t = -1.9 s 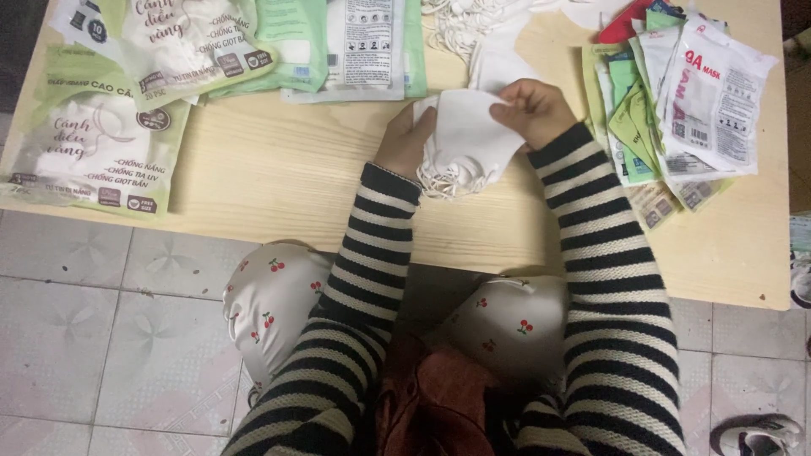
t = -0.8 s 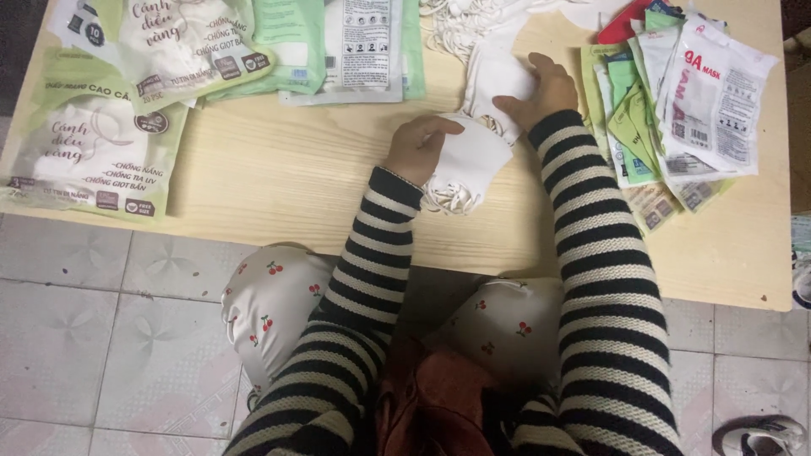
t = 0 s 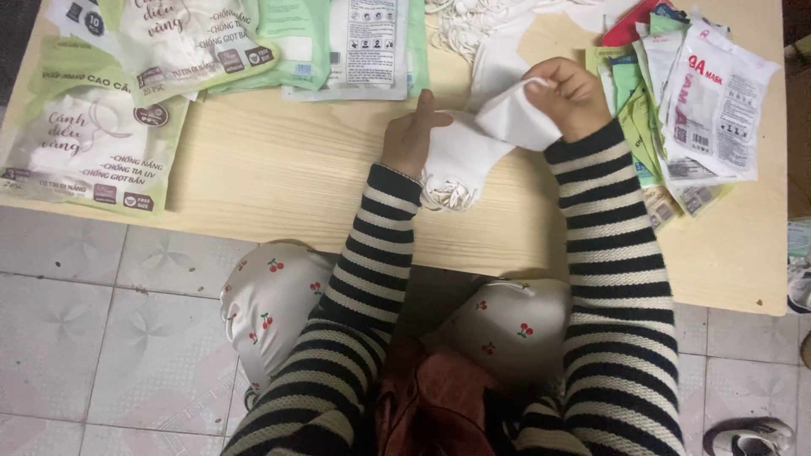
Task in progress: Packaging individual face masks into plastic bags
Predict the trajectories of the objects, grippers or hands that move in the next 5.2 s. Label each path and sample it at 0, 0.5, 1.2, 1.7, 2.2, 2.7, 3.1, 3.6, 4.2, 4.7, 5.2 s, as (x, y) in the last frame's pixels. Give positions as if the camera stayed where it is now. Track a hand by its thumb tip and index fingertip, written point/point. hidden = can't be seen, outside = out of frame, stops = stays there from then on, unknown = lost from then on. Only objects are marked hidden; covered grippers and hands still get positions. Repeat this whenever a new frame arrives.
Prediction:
stack of white face masks: (460, 158) (457, 157) (465, 158) (463, 164) (461, 151) (463, 154) (464, 155) (453, 156) (464, 151) (448, 143) (467, 152)
white face mask: (517, 117) (567, 54) hidden hidden hidden hidden hidden hidden hidden hidden hidden
white face mask: hidden hidden (494, 69) (503, 81) (524, 65) (483, 140) (480, 144) (506, 93) (476, 142) hidden hidden
left hand: (423, 89)/(453, 121) (425, 92)/(450, 122) (450, 116)/(454, 115) (448, 122)/(454, 119) (432, 105)/(444, 100) (431, 100)/(447, 117) (439, 102)/(458, 113) (429, 102)/(442, 120) (442, 108)/(453, 115) (399, 87)/(423, 80) (436, 105)/(439, 126)
right hand: (526, 88)/(527, 82) (614, 36)/(615, 45) (495, 88)/(498, 94) (497, 94)/(536, 51) (559, 43)/(566, 43) (495, 109)/(500, 105) (488, 113)/(495, 104) (538, 66)/(539, 77) (484, 104)/(486, 110) (504, 98)/(547, 57) (532, 74)/(534, 75)

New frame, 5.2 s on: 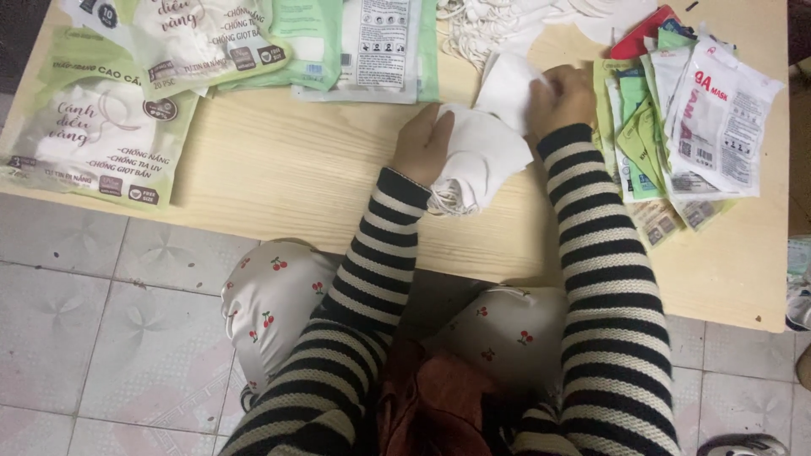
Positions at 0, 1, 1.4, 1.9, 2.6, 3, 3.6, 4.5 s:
white face mask: (511, 87) (483, 146) hidden hidden hidden hidden hidden hidden
white face mask: hidden (510, 77) (510, 77) (518, 84) (535, 74) (489, 136) hidden hidden
left hand: (447, 110)/(449, 130) (453, 121)/(451, 121) (449, 123)/(458, 122) (451, 126)/(458, 120) (458, 122)/(454, 140) (445, 99)/(461, 116) (448, 109)/(454, 109) (448, 111)/(452, 105)
right hand: (542, 83)/(544, 84) (514, 102)/(512, 101) (509, 107)/(555, 62) (508, 109)/(556, 60) (564, 62)/(559, 68) (519, 112)/(515, 123) (518, 117)/(519, 110) (498, 124)/(500, 120)

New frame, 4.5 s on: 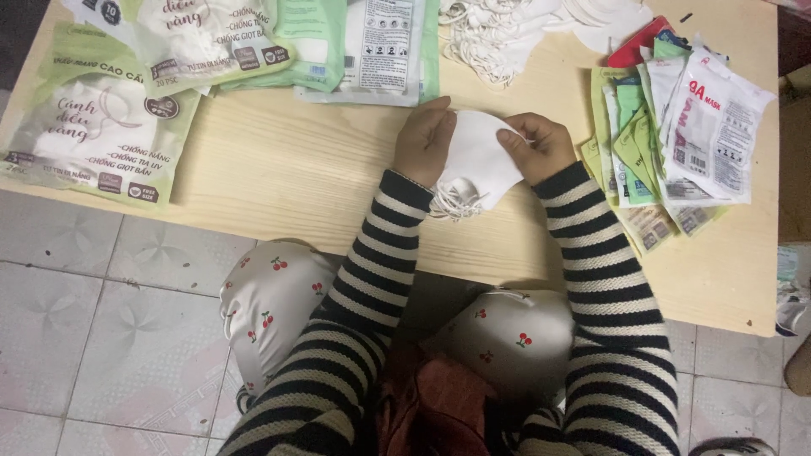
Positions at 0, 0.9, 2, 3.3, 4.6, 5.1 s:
small bunch of white masks: hidden hidden outside (519, 92) (537, 92) (537, 92)
left hand: (450, 114)/(453, 109) (442, 101)/(456, 111) (450, 119)/(461, 116) (451, 122)/(434, 143) (453, 125)/(462, 119) (451, 127)/(442, 114)
right hand: (498, 128)/(500, 124) (500, 125)/(506, 121) outside (524, 101)/(552, 68) (533, 91)/(558, 71) (524, 100)/(552, 69)

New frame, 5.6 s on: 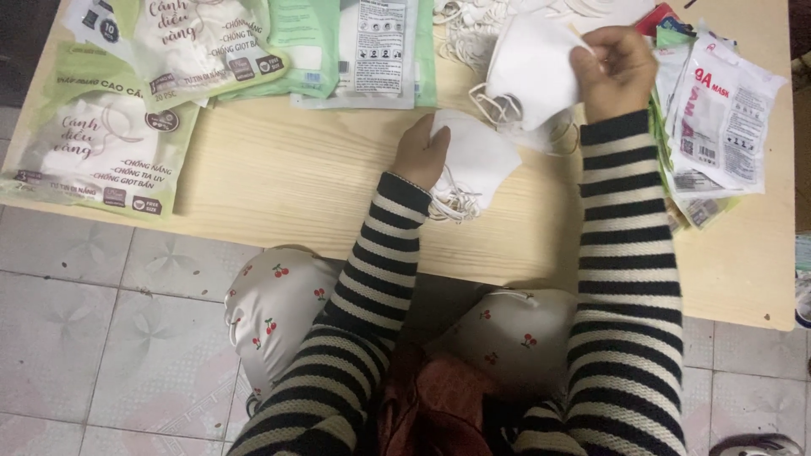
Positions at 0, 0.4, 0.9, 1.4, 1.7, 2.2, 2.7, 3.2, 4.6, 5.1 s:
white face mask: (533, 71) (500, 134) (487, 144) (477, 156) hidden hidden hidden hidden hidden hidden
small bunch of white masks: (545, 132) (545, 132) (545, 132) (545, 132) (520, 103) (518, 99) (512, 123) (522, 109) hidden (519, 119)
left hand: (443, 125)/(451, 136) (440, 120)/(452, 115) (443, 117)/(450, 107) (444, 134)/(455, 118) (452, 138)/(455, 141) (451, 144)/(441, 154) (452, 137)/(438, 155) (452, 120)/(458, 112) (453, 122)/(462, 118) (452, 125)/(467, 123)
right hand: (572, 50)/(584, 42) (531, 106)/(538, 107) (517, 110)/(524, 106) (499, 133)/(503, 125) (541, 115)/(538, 109) (500, 139)/(513, 99) (525, 98)/(538, 84) (517, 112)/(535, 70) (478, 131)/(486, 124) (516, 116)/(538, 83)

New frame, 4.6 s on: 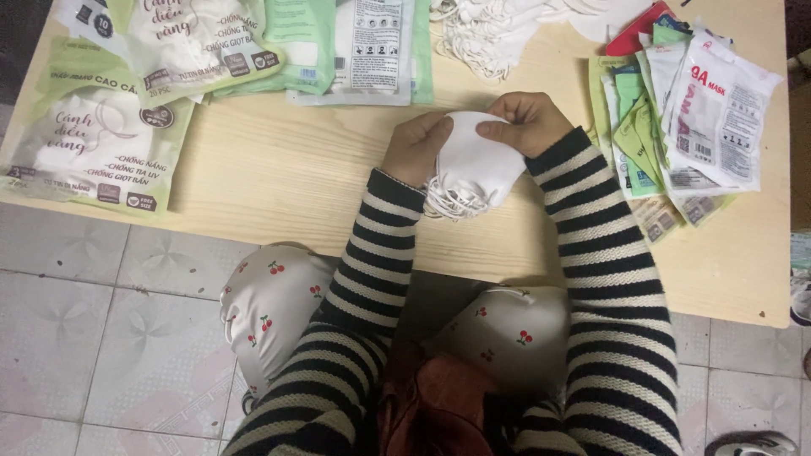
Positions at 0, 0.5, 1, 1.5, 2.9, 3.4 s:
stack of white face masks: (473, 163) (473, 164) (473, 165) (475, 157) (465, 130) (463, 146)
small bunch of white masks: hidden (517, 117) (545, 101) (488, 143) hidden hidden
bundle of white masks: hidden hidden hidden hidden (518, 123) (514, 101)
left hand: (451, 120)/(460, 117) (450, 123)/(466, 121) (448, 124)/(462, 124) (441, 112)/(453, 110) (417, 96)/(426, 91) (434, 111)/(448, 104)
right hand: (476, 129)/(484, 122) (514, 114)/(537, 82) (549, 87)/(569, 70) (491, 126)/(496, 122) (520, 106)/(521, 83) (548, 83)/(543, 78)

